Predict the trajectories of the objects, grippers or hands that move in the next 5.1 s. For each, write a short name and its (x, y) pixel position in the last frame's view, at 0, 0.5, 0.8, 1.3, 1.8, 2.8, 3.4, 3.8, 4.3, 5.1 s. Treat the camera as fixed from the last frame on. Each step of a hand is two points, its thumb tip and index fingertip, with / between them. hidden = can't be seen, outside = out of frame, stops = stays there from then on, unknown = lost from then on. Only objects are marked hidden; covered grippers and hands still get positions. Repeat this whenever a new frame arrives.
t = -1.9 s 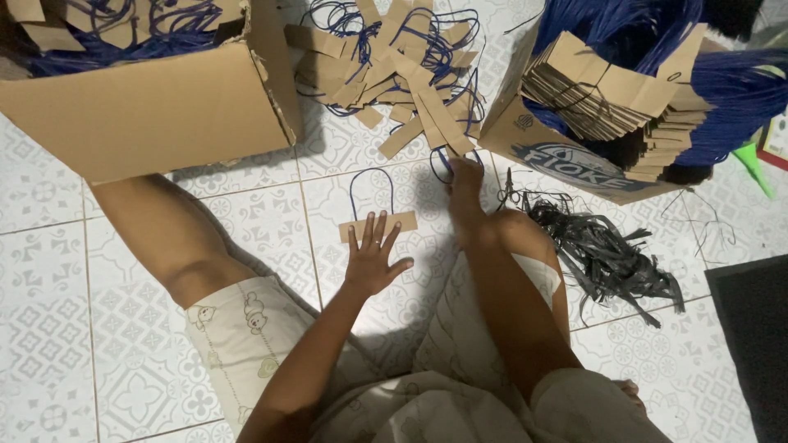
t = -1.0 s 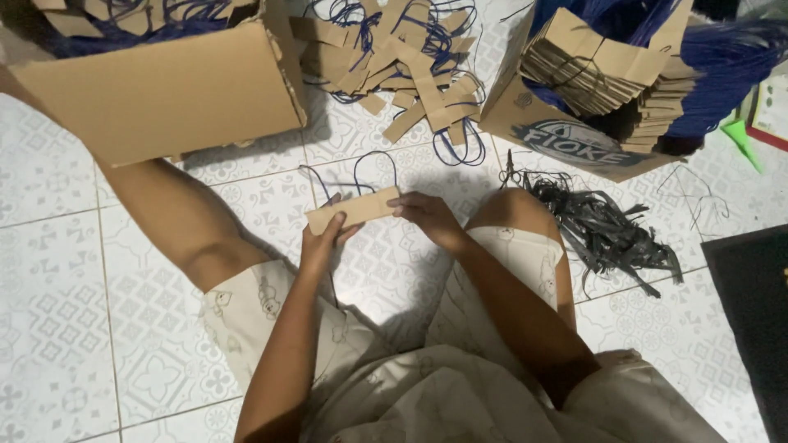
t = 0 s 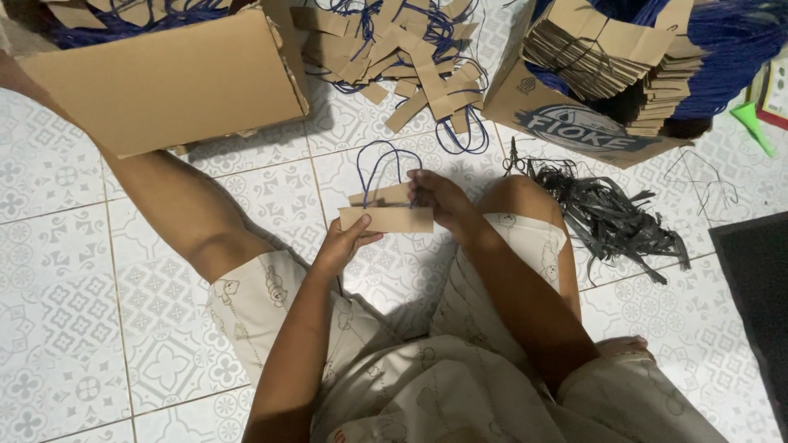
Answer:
cardboard strip with blue cord handle: (387, 218) (388, 225) (393, 234) (391, 226) (374, 212) (383, 204) (391, 200) stops
cardboard strip with blue cord handle: hidden hidden hidden hidden hidden (452, 115) (452, 115) (456, 123) (464, 92) (382, 228)
left hand: (365, 218)/(370, 216) (373, 218)/(376, 217) (378, 226)/(380, 225) (370, 224)/(371, 223) (360, 213)/(360, 214) (369, 222)/(366, 207) (389, 233)/(382, 208) (376, 225)/(380, 208) (390, 212)/(381, 185) (372, 220)/(372, 190)
right hand: (415, 173)/(407, 173) (416, 171)/(407, 171) (419, 169)/(408, 175) (416, 170)/(400, 175) (390, 215)/(396, 209) (407, 207)/(406, 206) (446, 178)/(444, 168) (453, 173)/(453, 172) (499, 126)/(499, 126) (417, 177)/(410, 180)

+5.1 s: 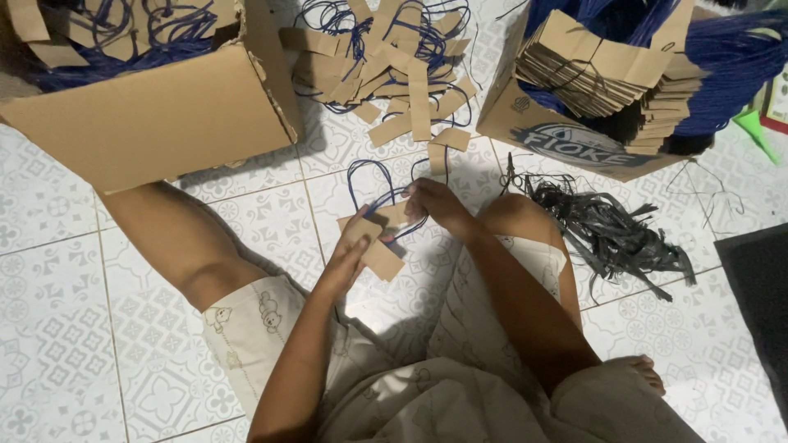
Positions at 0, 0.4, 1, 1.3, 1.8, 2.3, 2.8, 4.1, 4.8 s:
cardboard strip with blue cord handle: (376, 246) (356, 243) (347, 235) (363, 221) (367, 216) (371, 211) (374, 216) (367, 224) (371, 227)
left hand: (366, 238)/(365, 207) (348, 238)/(347, 210) (313, 227)/(342, 204) (335, 221)/(347, 223) (339, 217)/(349, 219) (343, 220)/(350, 217) (345, 220)/(363, 211) (346, 230)/(349, 217) (357, 230)/(355, 219)
right hand: (410, 192)/(403, 195) (434, 194)/(443, 185) (366, 240)/(372, 227) (388, 215)/(389, 207) (400, 205)/(396, 198) (405, 193)/(403, 196) (398, 188)/(395, 201) (386, 215)/(392, 196) (389, 210)/(393, 205)

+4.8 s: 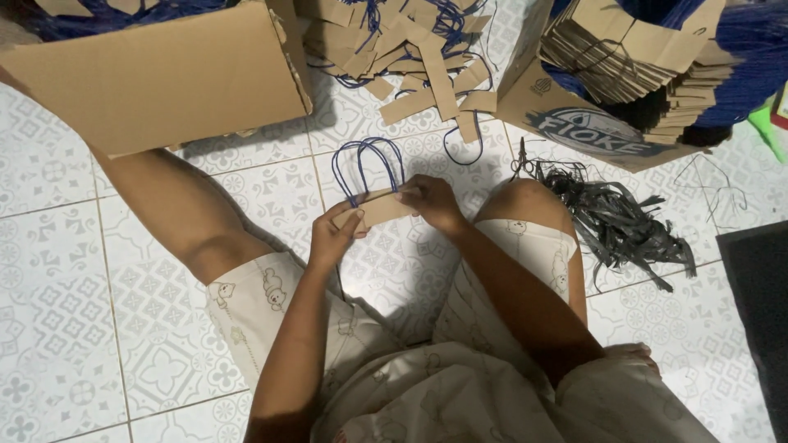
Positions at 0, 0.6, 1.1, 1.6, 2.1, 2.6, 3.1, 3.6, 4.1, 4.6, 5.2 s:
left hand: (362, 211)/(360, 199) (373, 217)/(368, 203) (370, 207)/(351, 191) (375, 221)/(371, 196) (379, 219)/(382, 201) (377, 229)/(378, 202) (394, 228)/(388, 196) (400, 229)/(392, 199) (402, 231)/(394, 199) (403, 231)/(394, 198) (369, 226)/(362, 186)
right hand: (395, 192)/(399, 187) (395, 194)/(400, 190) (406, 196)/(409, 181) (407, 218)/(396, 188) (403, 216)/(389, 196) (391, 244)/(393, 233) (391, 167)/(399, 155) (387, 154)/(387, 144) (370, 148)/(365, 144) (360, 149)/(360, 154) (406, 223)/(399, 180)

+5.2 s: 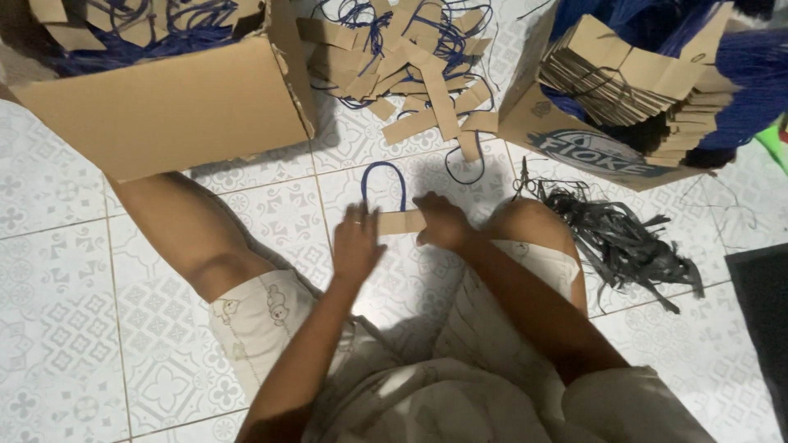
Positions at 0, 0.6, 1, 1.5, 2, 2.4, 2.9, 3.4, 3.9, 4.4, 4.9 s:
cardboard strip with blue cord handle: (390, 221) (384, 225) (384, 227) (379, 230) (377, 229) (385, 231) (384, 233) stops
cardboard strip with blue cord handle: (473, 133) (473, 133) (473, 133) (473, 133) (473, 133) (473, 133) (473, 133) (473, 133) (440, 155) (346, 224) (355, 237)
left hand: (382, 246)/(376, 207) (363, 244)/(355, 217) (367, 243)/(362, 220) (366, 243)/(367, 229) (377, 252)/(367, 228) (360, 250)/(354, 216) (358, 246)/(359, 222) (400, 266)/(393, 234) (389, 248)/(389, 230) (349, 228)/(348, 206) (356, 245)/(352, 229)
right hand: (419, 243)/(412, 201) (409, 230)/(410, 204) (412, 231)/(416, 209) (405, 237)/(400, 233) (398, 249)/(398, 244) (415, 238)/(411, 211) (411, 240)/(409, 214) (453, 207)/(457, 196) (450, 195)/(445, 182) (419, 243)/(410, 251) (425, 240)/(424, 256)

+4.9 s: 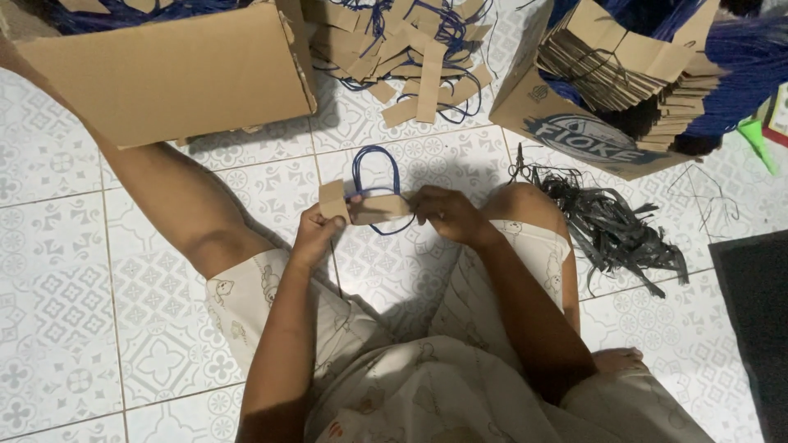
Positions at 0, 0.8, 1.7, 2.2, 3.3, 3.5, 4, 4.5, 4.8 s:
cardboard strip with blue cord handle: (351, 207) (367, 213) (378, 219) (385, 222) (390, 241) (384, 231) (371, 210) (368, 217) (371, 210)
left hand: (352, 215)/(349, 199) (363, 211)/(353, 207) (364, 215)/(363, 206) (368, 220)/(364, 204) (381, 237)/(381, 219) (377, 231)/(376, 212) (366, 215)/(351, 196) (365, 212)/(354, 204) (367, 216)/(341, 187)
right hand: (419, 209)/(418, 224) (385, 209)/(394, 208) (393, 210)/(394, 204) (396, 190)/(396, 187) (401, 182)/(398, 180) (399, 182)/(399, 181) (385, 205)/(393, 191) (374, 224)/(373, 215) (393, 201)/(397, 187)

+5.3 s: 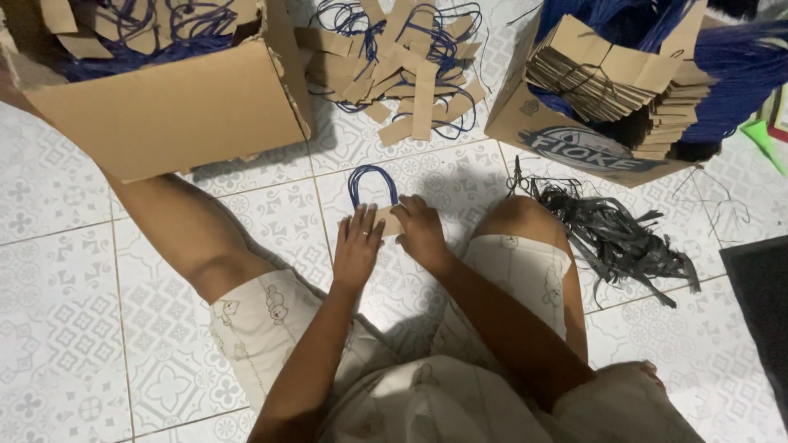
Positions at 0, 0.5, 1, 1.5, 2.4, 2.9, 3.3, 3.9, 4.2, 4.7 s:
left hand: (382, 240)/(383, 220) (372, 237)/(384, 221) (384, 247)/(388, 222) (389, 245)/(391, 221) (381, 252)/(386, 216) (357, 244)/(348, 215) (356, 243)/(348, 215) (354, 245)/(349, 217) (358, 248)/(354, 220) (388, 257)/(379, 223)
right hand: (400, 239)/(392, 212) (398, 235)/(394, 218) (385, 199)/(398, 186) (384, 187)/(385, 183) (398, 215)/(397, 184) (398, 241)/(396, 209) (396, 244)/(396, 206) (399, 242)/(403, 205) (407, 241)/(399, 212) (408, 239)/(400, 213)

